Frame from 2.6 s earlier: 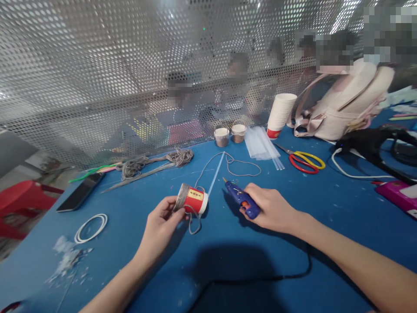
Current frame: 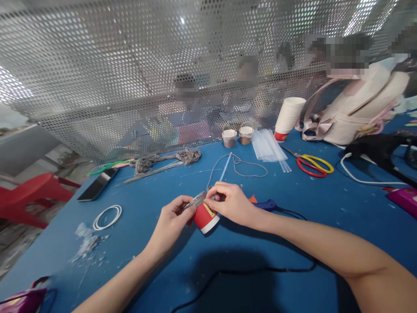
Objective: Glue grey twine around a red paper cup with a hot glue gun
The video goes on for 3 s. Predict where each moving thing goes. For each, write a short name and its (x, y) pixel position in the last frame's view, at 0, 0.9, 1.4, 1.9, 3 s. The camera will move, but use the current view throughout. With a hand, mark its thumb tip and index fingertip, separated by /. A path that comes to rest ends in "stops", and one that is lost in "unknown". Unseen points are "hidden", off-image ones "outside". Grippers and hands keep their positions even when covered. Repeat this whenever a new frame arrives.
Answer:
red paper cup wrapped with twine: (205, 215) (204, 214) (204, 214) (206, 213) (190, 186)
strand of grey twine: (211, 176) (211, 176) (213, 173) (212, 174) (205, 230)
left hand: (198, 206)/(199, 208) (196, 206)/(194, 211) (195, 207)/(195, 212) (199, 208)/(199, 214) (184, 192)/(184, 193)
right hand: (206, 201)/(206, 203) (206, 202)/(207, 203) (204, 203)/(199, 191) (205, 205)/(203, 197) (237, 292)/(234, 286)

